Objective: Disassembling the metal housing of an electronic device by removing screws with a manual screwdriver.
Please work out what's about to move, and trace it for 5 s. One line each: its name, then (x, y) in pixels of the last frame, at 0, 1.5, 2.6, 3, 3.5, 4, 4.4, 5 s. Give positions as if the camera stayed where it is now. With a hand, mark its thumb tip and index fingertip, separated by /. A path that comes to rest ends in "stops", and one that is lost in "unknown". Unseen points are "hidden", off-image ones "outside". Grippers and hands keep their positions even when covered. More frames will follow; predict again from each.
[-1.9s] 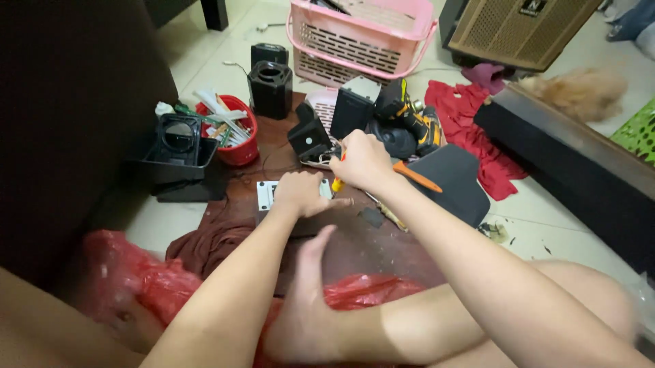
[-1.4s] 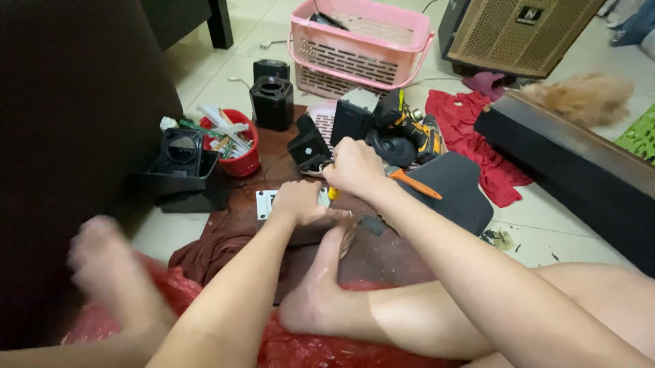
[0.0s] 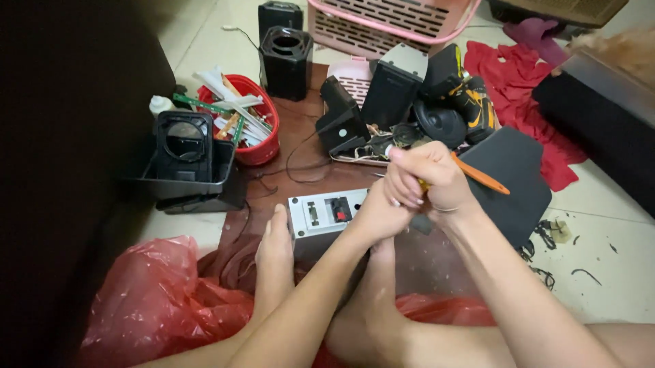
yellow and red screwdriver: (416, 186) (420, 186) (408, 180) (409, 185) (399, 192) (407, 187) (415, 188) (401, 192)
left hand: (419, 213)/(421, 204) (407, 198)/(408, 206) (414, 189)/(402, 202) (426, 200)/(420, 192) (417, 195)/(404, 210) (417, 195)/(408, 201) (416, 182)/(405, 192) (410, 186)/(400, 194)
right hand: (393, 147)/(421, 193) (390, 184)/(428, 195) (397, 139)/(407, 149) (384, 175)/(415, 177) (390, 139)/(399, 163) (383, 152)/(397, 168) (386, 171)/(422, 192) (392, 140)/(405, 176)

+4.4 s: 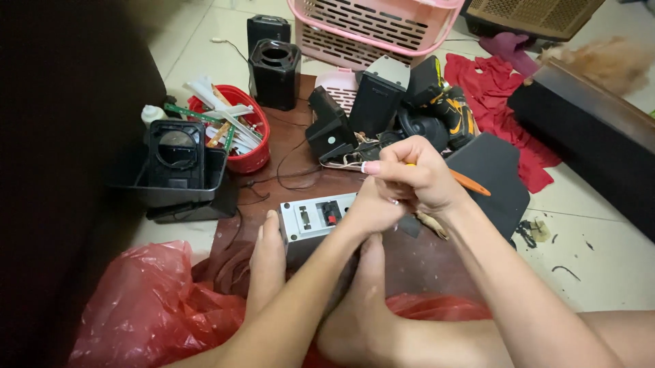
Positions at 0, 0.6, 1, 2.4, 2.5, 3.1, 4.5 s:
yellow and red screwdriver: (399, 182) (387, 186) (391, 185) (396, 181) (397, 181) (394, 186) (385, 213)
left hand: (401, 177)/(390, 186) (395, 181)/(386, 189) (407, 188)/(400, 195) (419, 187)/(401, 194) (415, 185)/(396, 197) (397, 215)/(401, 194) (394, 223)/(380, 197)
right hand: (370, 165)/(405, 185) (375, 137)/(388, 170) (377, 145)/(385, 162) (369, 177)/(404, 173) (378, 170)/(419, 178) (392, 195)/(398, 181) (375, 184)/(407, 187)

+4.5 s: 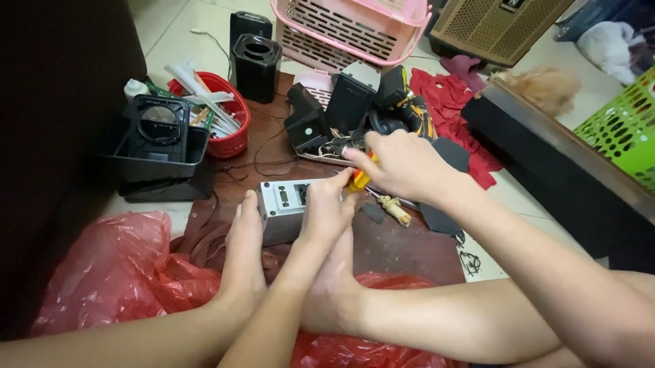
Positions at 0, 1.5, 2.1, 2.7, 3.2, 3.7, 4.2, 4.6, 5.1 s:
silver speaker box: (293, 211) (293, 211) (309, 207) (299, 211) (326, 194) (340, 217) (341, 216) (342, 217) (348, 217)
yellow and red screwdriver: (359, 180) (350, 186) (381, 203) (425, 243) (396, 238) (462, 240) stops
left hand: (365, 197)/(355, 174) (357, 196)/(359, 177) (323, 241)/(308, 187) (327, 232)/(318, 184) (372, 194)/(344, 166) (387, 212)/(362, 187) (385, 210)/(361, 186) (381, 214)/(361, 185) (391, 214)/(369, 181)
right hand: (353, 155)/(378, 163) (349, 165)/(370, 171) (382, 195)/(379, 181) (407, 247)/(412, 244) (379, 255)/(393, 250) (389, 214)/(385, 189) (391, 213)/(389, 187) (391, 220)/(388, 190) (395, 216)/(390, 190)

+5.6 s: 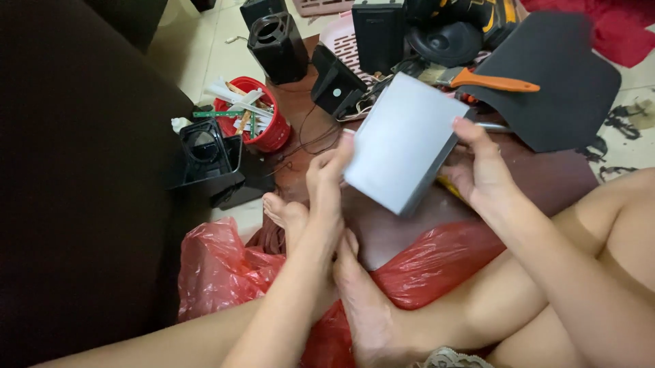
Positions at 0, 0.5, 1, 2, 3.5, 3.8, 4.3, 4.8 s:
silver speaker box: (404, 144) (399, 114) (398, 118) (370, 141) (356, 179) stops
yellow and red screwdriver: (446, 184) (446, 184) (446, 184) (446, 184) (446, 184) (446, 184) (436, 181) (474, 126)
left hand: (352, 136)/(340, 150) (387, 131)/(356, 145) (381, 128)/(353, 140) (354, 160)/(328, 138) (331, 195)/(316, 145) (261, 136)/(275, 146) (256, 134)/(279, 165) (266, 140)/(286, 164)
right hand: (456, 121)/(444, 126) (410, 136)/(400, 132) (398, 150)/(392, 142) (395, 149)/(399, 147) (380, 209)/(388, 152) (410, 201)/(433, 168) (434, 204)/(456, 194) (497, 119)/(505, 108)

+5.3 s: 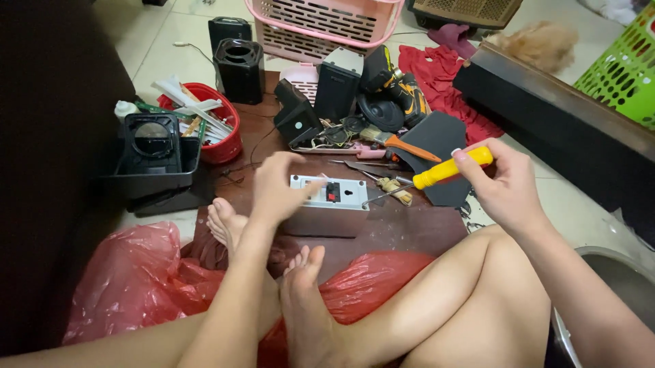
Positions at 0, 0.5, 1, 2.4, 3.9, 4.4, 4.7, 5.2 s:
silver speaker box: (327, 204) (327, 205) (328, 205) (279, 214) stops
yellow and red screwdriver: (435, 175) (397, 175) (380, 184) (349, 179) (364, 166) (363, 165) (364, 169) (361, 169)
left hand: (319, 182)/(302, 162) (343, 241)/(330, 184) (342, 235)/(334, 179) (367, 199)/(373, 191) (389, 179)/(381, 168) (361, 164)/(365, 181) (391, 194)/(389, 185) (378, 168)/(369, 183)
right hand: (458, 159)/(459, 160) (409, 161)/(413, 155) (375, 168)/(395, 167) (329, 162)/(379, 174) (351, 171)/(366, 166) (343, 164)/(393, 175) (356, 178)/(383, 167) (351, 165)/(393, 164)

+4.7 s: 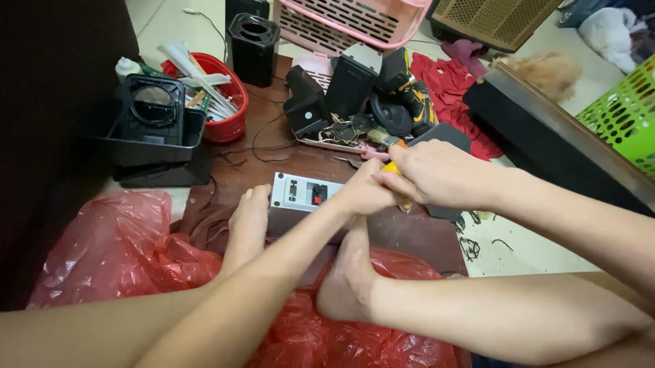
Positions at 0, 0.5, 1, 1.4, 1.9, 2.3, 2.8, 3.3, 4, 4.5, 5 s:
yellow and red screwdriver: (390, 171) (388, 171) (385, 171) (386, 168) (384, 164) (370, 180) (380, 186) (385, 176) (386, 173) (383, 171) (388, 165)
left hand: (408, 200)/(407, 191) (401, 172)/(388, 186) (405, 191)/(396, 186) (400, 176)/(389, 186) (394, 173)/(398, 173) (380, 197)/(391, 179) (389, 217)/(392, 192) (397, 189)/(399, 189) (403, 188)/(399, 188) (411, 215)/(410, 184) (410, 194)/(405, 179)
right hand: (381, 179)/(408, 172) (380, 164)/(419, 171) (389, 177)/(392, 165) (382, 171)/(394, 167) (382, 169)/(390, 162) (378, 182)/(376, 173) (409, 181)/(384, 186) (380, 188)/(375, 168) (380, 179)/(401, 171) (394, 185)/(372, 187) (353, 140)/(368, 138)

